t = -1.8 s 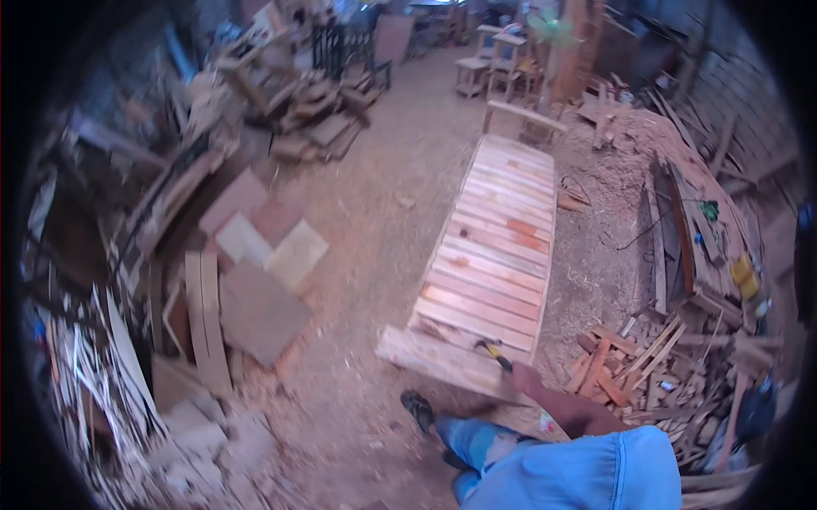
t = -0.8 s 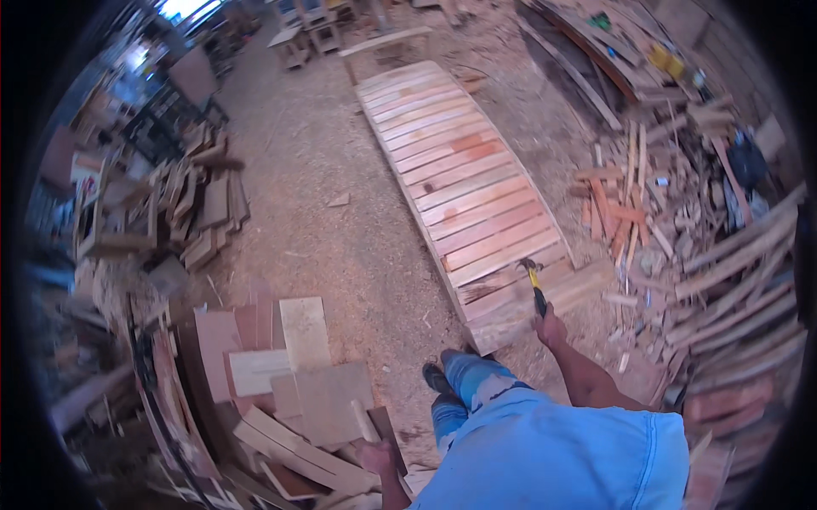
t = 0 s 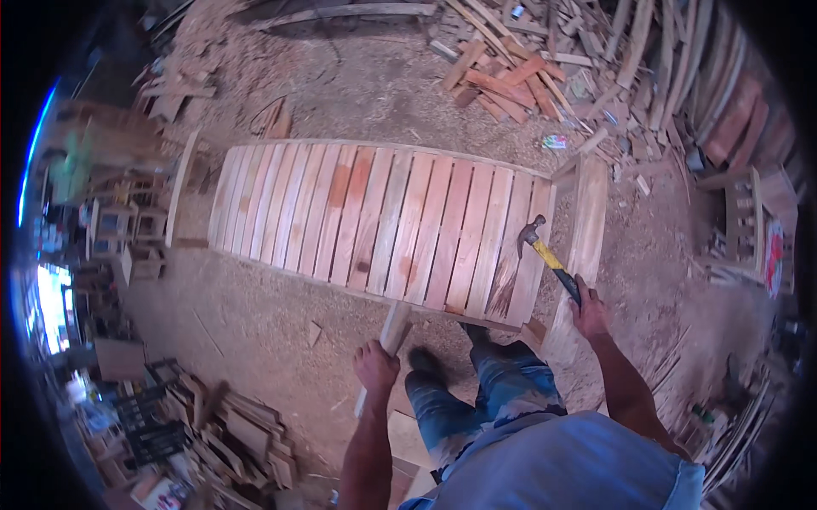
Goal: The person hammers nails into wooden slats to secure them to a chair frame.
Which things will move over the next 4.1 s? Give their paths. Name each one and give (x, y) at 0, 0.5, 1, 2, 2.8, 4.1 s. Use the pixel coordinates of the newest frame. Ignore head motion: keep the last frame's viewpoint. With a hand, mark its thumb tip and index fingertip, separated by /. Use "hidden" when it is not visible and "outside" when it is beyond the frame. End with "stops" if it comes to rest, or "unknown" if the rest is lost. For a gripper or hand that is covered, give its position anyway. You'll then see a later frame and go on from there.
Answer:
claw hammer with yellow and black handle: (549, 259) (528, 365) (456, 405) (490, 355) (489, 365) (489, 365)
pale square wooden stick: (384, 348) (400, 278) (435, 347) (480, 317) (471, 351) (481, 323)
short reddish wooden board: (400, 338) (366, 267) (401, 330) (467, 312) (465, 320) (465, 320)
left hand: (389, 355)/(379, 347) (399, 290)/(402, 275) (422, 353)/(431, 340) (462, 304)/(472, 293) (420, 316)/(432, 303) (400, 291)/(401, 261)
right hand: (571, 301)/(579, 273) (504, 403)/(521, 399) (453, 410)/(458, 409) (462, 365)/(476, 366) (483, 344)/(485, 342) (476, 308)/(492, 306)

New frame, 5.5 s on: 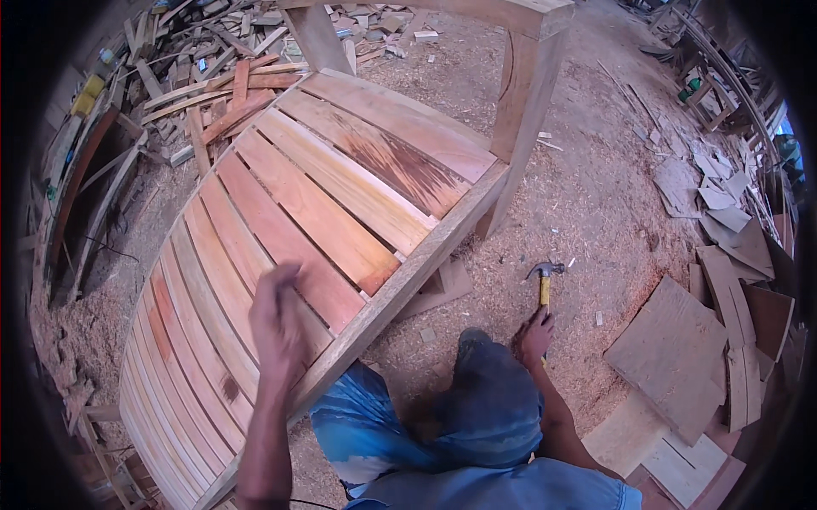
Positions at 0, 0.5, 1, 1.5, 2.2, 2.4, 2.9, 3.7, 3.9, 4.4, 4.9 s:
claw hammer with yellow and black handle: (544, 298) (537, 295) (572, 309) (715, 279) (427, 270) (387, 303) (464, 304) (432, 305) (566, 422) (402, 300) hidden
small metal nail punch: hidden hidden hidden (374, 160) (383, 179) (389, 181) (411, 217) (411, 221) (391, 214) (403, 231) (406, 232)
left hand: (287, 286)/(292, 267) (326, 171)/(328, 135) (335, 176)/(343, 138) (363, 167)/(368, 159) (374, 180)/(382, 173) (379, 184)/(385, 177) (401, 213)/(408, 209) (404, 214)/(411, 209) (383, 207)/(390, 199) (393, 224)/(395, 220) (394, 226)/(399, 222)
right hand: (523, 322)/(549, 304) (525, 315)/(541, 308) (559, 327)/(561, 317) (672, 308)/(741, 245) (451, 319)/(509, 256) (442, 325)/(495, 275) (476, 327)/(556, 272) (462, 321)/(519, 270) (537, 398)/(689, 366) (439, 320)/(484, 271) unknown

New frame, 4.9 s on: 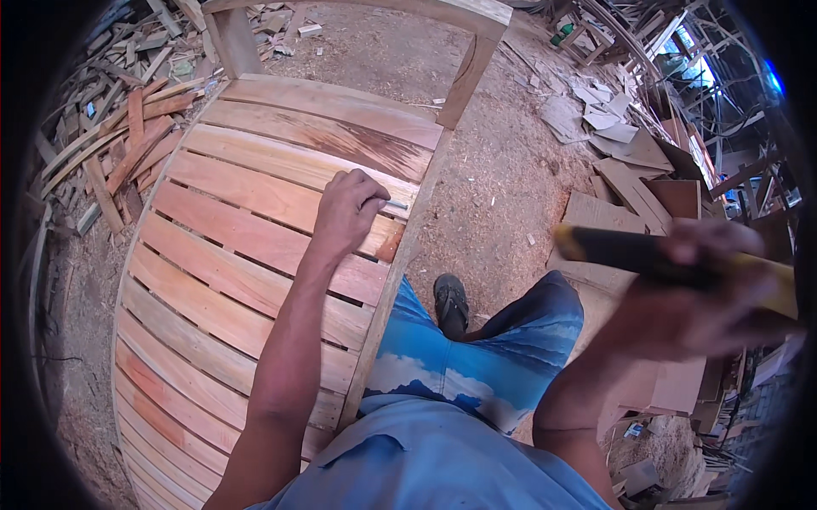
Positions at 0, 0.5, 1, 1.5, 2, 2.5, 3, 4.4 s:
claw hammer with yellow and black handle: (728, 270) (539, 249) (523, 168) (478, 173) (464, 227) (449, 237) (454, 224) (454, 224)
pale square wooden stick: hidden hidden hidden hidden (386, 252) (386, 252) (382, 242) (380, 234)
short reddish wooden board: (410, 249) (410, 249) (410, 249) (410, 249) (410, 249) (410, 249) (410, 249) (403, 215)
small metal nail punch: (393, 204) (386, 175) (419, 132) (411, 139) (404, 134) (401, 120) (395, 118) (392, 113)
left hand: (382, 201)/(383, 198) (373, 177)/(374, 171) (412, 136)/(409, 132) (402, 138)/(403, 135) (397, 131)/(394, 128) (392, 120)/(390, 119) (386, 118)/(386, 120) (382, 113)/(382, 115)
right hand: (773, 274)/(753, 255) (516, 271)/(556, 227) (510, 200)/(537, 158) (468, 210)/(485, 171) (444, 235)/(455, 217) (416, 265)/(430, 244) (376, 245)/(393, 230) (367, 231)/(383, 219)

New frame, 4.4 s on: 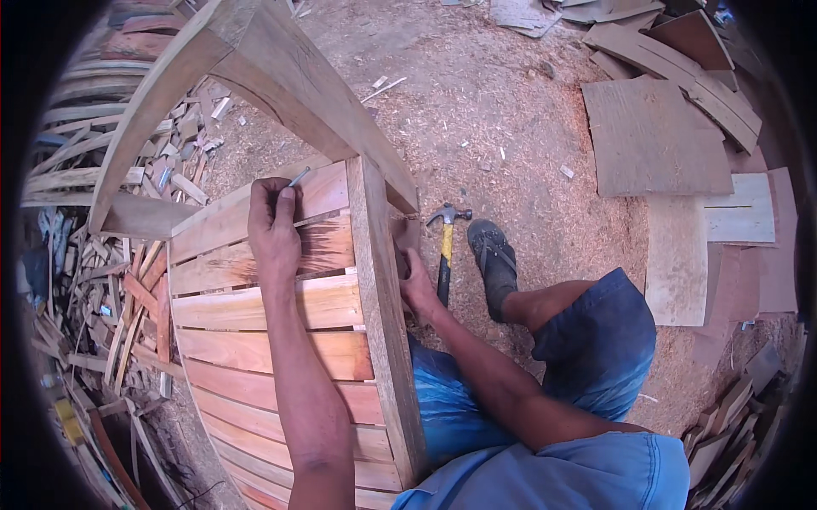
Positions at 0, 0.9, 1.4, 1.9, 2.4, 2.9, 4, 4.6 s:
claw hammer with yellow and black handle: (446, 249) (446, 249) (446, 249) (439, 253) (445, 231) (374, 163) (401, 233) hidden
pale square wooden stick: (401, 263) (392, 232) hidden hidden hidden hidden hidden hidden
short reddish wooden board: (407, 240) (406, 288) hidden hidden hidden hidden hidden hidden
small metal nail punch: (297, 177) (290, 175) (321, 189) (327, 181) (316, 189) (309, 178) (342, 176) (341, 176)
left hand: (286, 189)/(289, 188) (280, 187)/(284, 187) (304, 195)/(305, 191) (313, 192)/(314, 186) (306, 195)/(305, 192) (297, 185)/(296, 177) (329, 181)/(328, 174) (327, 181)/(328, 174)
right hand: (382, 276)/(394, 250) (379, 251)/(373, 223) (389, 255)/(383, 224) (440, 278)/(459, 244) (452, 228)/(453, 235) (427, 185)/(393, 92) (445, 219)/(436, 148) unknown

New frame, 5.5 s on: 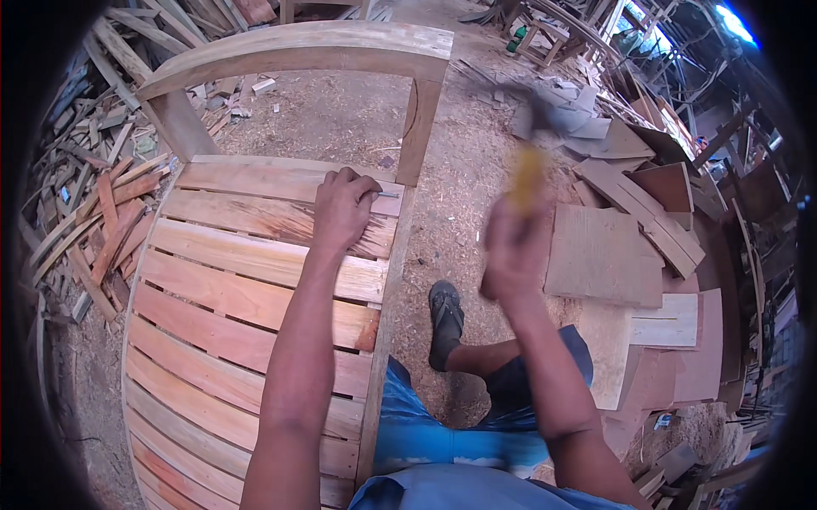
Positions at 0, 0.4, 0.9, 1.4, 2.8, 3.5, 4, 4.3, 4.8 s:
claw hammer with yellow and black handle: (525, 185) (496, 204) (508, 191) (456, 228) (618, 232) (518, 232) (464, 243) (734, 250) (532, 275)
small metal nail punch: (386, 194) (365, 185) (384, 201) (385, 201) (373, 225) (352, 217) (369, 237) (376, 237) (355, 213)
left hand: (373, 194)/(374, 189) (356, 183)/(355, 180) (373, 200)/(373, 193) (375, 200)/(375, 194) (361, 225)/(363, 217) (340, 220)/(339, 215) (355, 235)/(357, 227) (362, 236)/(366, 229) (350, 219)/(345, 215)
right hand: (490, 206)/(539, 152) (484, 234)/(514, 173) (496, 223)/(530, 162) (463, 242)/(470, 196) (594, 267)/(664, 211) (487, 276)/(516, 209) (457, 280)/(475, 215) unknown

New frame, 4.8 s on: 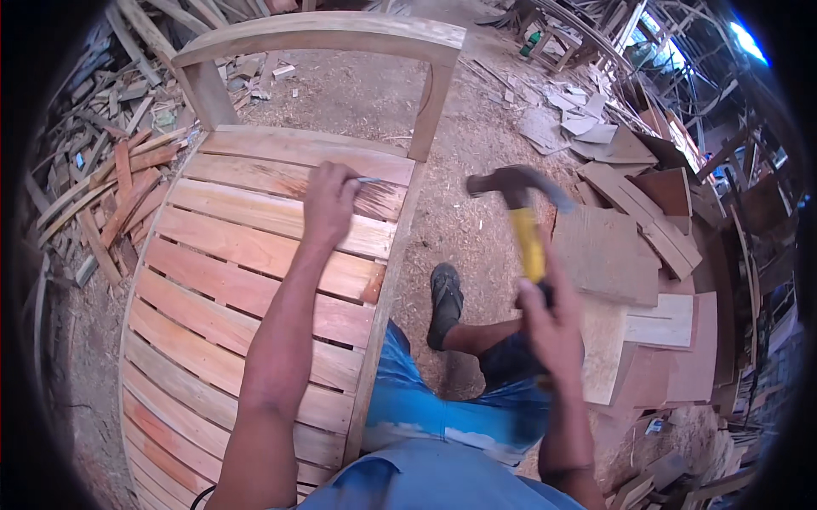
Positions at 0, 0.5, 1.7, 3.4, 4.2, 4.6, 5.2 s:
claw hammer with yellow and black handle: (529, 249) (527, 292) hidden (487, 358) stops
small metal nail punch: (368, 181) (365, 185) hidden (316, 442) (316, 449) (311, 449) (308, 441)
left hand: (362, 186)/(358, 182) (356, 185)/(352, 179) (291, 427)/(273, 417) (320, 455)/(296, 446) (320, 460)/(299, 450) (316, 461)/(295, 452) (315, 455)/(296, 447)
right hand: (521, 286)/(543, 232) (533, 306)/(539, 292) (773, 325)/(774, 314) (373, 237)/(375, 213) (365, 249)/(367, 233) (359, 273)/(358, 255) (367, 310)/(365, 291)

